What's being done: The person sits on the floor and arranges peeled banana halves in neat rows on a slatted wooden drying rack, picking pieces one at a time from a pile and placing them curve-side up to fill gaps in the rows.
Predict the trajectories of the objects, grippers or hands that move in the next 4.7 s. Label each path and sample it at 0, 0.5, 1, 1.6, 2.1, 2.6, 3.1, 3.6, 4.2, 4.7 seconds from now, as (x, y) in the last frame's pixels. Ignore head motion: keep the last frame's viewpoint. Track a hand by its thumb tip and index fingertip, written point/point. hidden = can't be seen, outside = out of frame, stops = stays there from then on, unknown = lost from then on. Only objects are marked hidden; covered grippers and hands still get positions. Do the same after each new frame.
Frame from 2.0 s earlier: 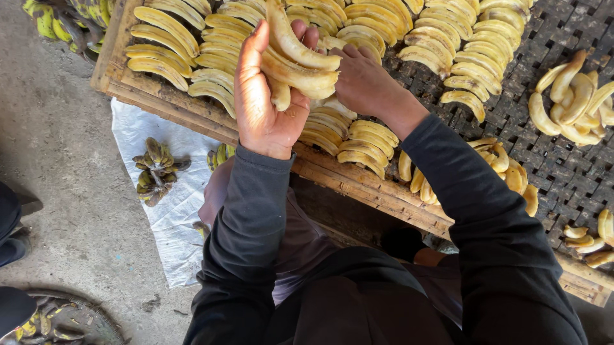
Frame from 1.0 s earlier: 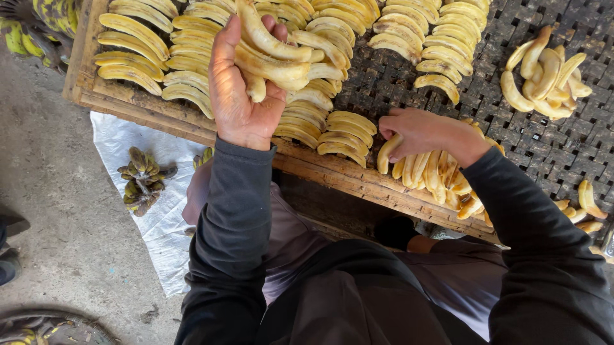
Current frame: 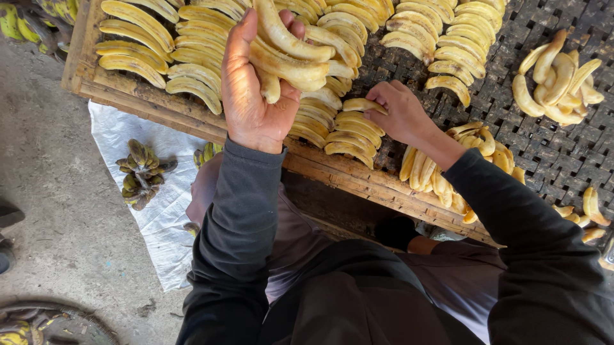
peeled banana half: hidden hidden hidden hidden (424, 143) (411, 98) (365, 82) (365, 82) (375, 86) (375, 86)
left hand: (245, 19)/(269, 10) (249, 19)/(269, 9) (252, 19)/(273, 10) (249, 22)/(269, 11) (251, 18)/(274, 12) (249, 20)/(270, 12) (255, 24)/(275, 14) (257, 22)/(279, 12) stops
right hand: (364, 115)/(372, 101) (366, 98)/(373, 89) (376, 98)/(382, 92) (431, 179)/(410, 147) (424, 180)/(406, 152) (407, 118)/(406, 104) (370, 92)/(373, 76) (371, 87)/(375, 74) (384, 73)/(388, 67) (404, 134)/(396, 119)

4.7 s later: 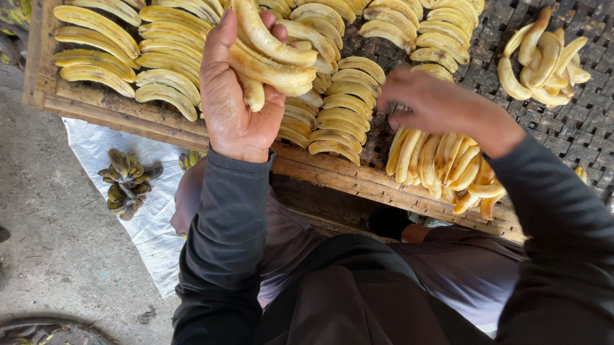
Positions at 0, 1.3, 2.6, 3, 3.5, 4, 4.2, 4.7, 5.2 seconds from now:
handful of peeled bananas: (270, 59) (273, 58) (278, 58) (278, 59) (280, 59) (278, 59) (275, 62) (272, 54) (255, 50)
peeled banana half: hidden (399, 152) (399, 152) (399, 152) (399, 152) (399, 152) (399, 152) (384, 158) (337, 110)
left hand: (222, 21)/(246, 9) (225, 22)/(251, 10) (231, 20)/(255, 13) (231, 20)/(257, 12) (232, 20)/(260, 15) (231, 21)/(256, 11) (229, 22)/(252, 14) (228, 15)/(256, 11) (205, 8)/(237, 3)
right hand: (390, 126)/(381, 110) (366, 56)/(372, 43) (390, 49)/(391, 42) (419, 21)/(417, 18) (399, 42)/(405, 34) (411, 83)/(410, 72) (405, 163)/(393, 137) (389, 152)/(379, 147) (337, 125)/(345, 115)

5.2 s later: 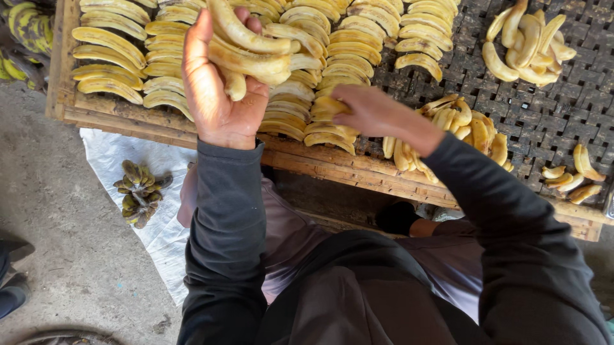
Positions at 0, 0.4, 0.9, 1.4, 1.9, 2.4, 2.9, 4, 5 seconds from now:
handful of peeled bananas: (248, 50) (242, 53) (268, 62) (309, 79) (314, 85) (325, 93) (335, 97) (338, 96) (330, 98)
peeled banana half: (331, 105) (296, 91) hidden hidden hidden hidden hidden hidden hidden
peeled banana half: hidden hidden hidden hidden hidden (432, 140) (453, 98) (436, 84) hidden
left hand: (200, 14)/(229, 9) (194, 17)/(220, 8) (235, 27)/(261, 29) (294, 46)/(309, 47) (300, 51)/(312, 51) (311, 59)/(321, 59) (323, 65)/(332, 64) (323, 65)/(332, 63) (313, 73)/(320, 69)
right hand: (333, 121)/(340, 111) (306, 110)/(299, 93) (429, 175)/(420, 138) (411, 164)/(412, 127) (458, 107)/(459, 84) (422, 161)/(409, 134) (444, 111)/(446, 97) (443, 92)/(449, 84) unknown

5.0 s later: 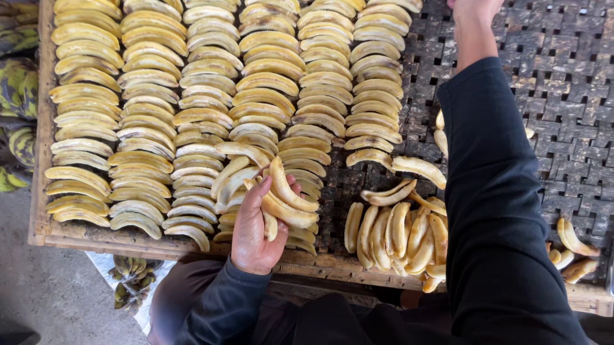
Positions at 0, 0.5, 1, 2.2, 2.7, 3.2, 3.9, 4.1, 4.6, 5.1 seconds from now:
handful of peeled bananas: (287, 199) (292, 200) (295, 196) (292, 202) (294, 200) (295, 200) (304, 196) (307, 195) (307, 194) (298, 189)
peeled banana half: (420, 168) (420, 168) (405, 169) hidden (438, 19) hidden hidden hidden hidden hidden
left hand: (265, 182)/(276, 169) (271, 181)/(280, 167) (276, 175)/(287, 165) (272, 182)/(281, 169) (275, 180)/(285, 166) (275, 183)/(283, 168) (285, 176)/(297, 165) (288, 177)/(298, 164) (287, 172)/(300, 160) (275, 170)/(288, 156)

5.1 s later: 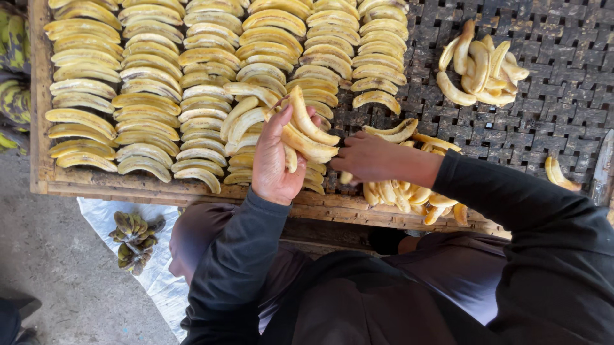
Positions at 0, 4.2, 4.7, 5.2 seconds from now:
handful of peeled bananas: (307, 130) (309, 145) stops
left hand: (285, 108)/(296, 98) (290, 124)/(296, 112) (293, 123)/(302, 112) (295, 124)/(302, 112)

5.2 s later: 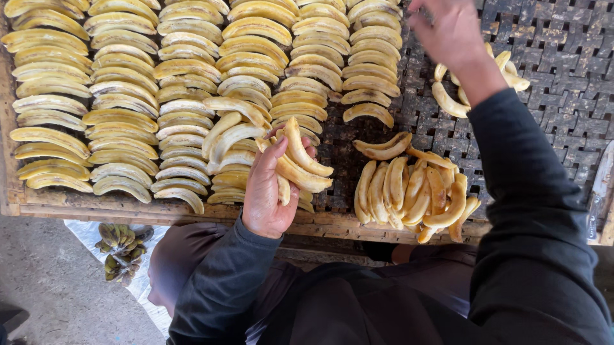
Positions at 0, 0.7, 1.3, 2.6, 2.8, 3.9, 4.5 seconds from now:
handful of peeled bananas: (301, 161) (306, 147) (303, 141) (302, 159) (304, 158) (307, 157) (310, 149)
peeled banana half: (364, 191) (364, 191) (379, 160) (413, 8) (413, 6) (430, 20) (430, 20)
left hand: (281, 142)/(289, 126) (284, 124)/(295, 113) (282, 115)/(293, 111) (284, 136)/(292, 122) (287, 136)/(294, 123) (288, 134)/(297, 123) (291, 126)/(301, 114)
right hand: (413, 20)/(418, 12) (387, 209)/(358, 190) (396, 140)/(390, 141) (418, 11)/outside (415, 13)/outside (405, 78)/(411, 65) (376, 157)/(379, 139)

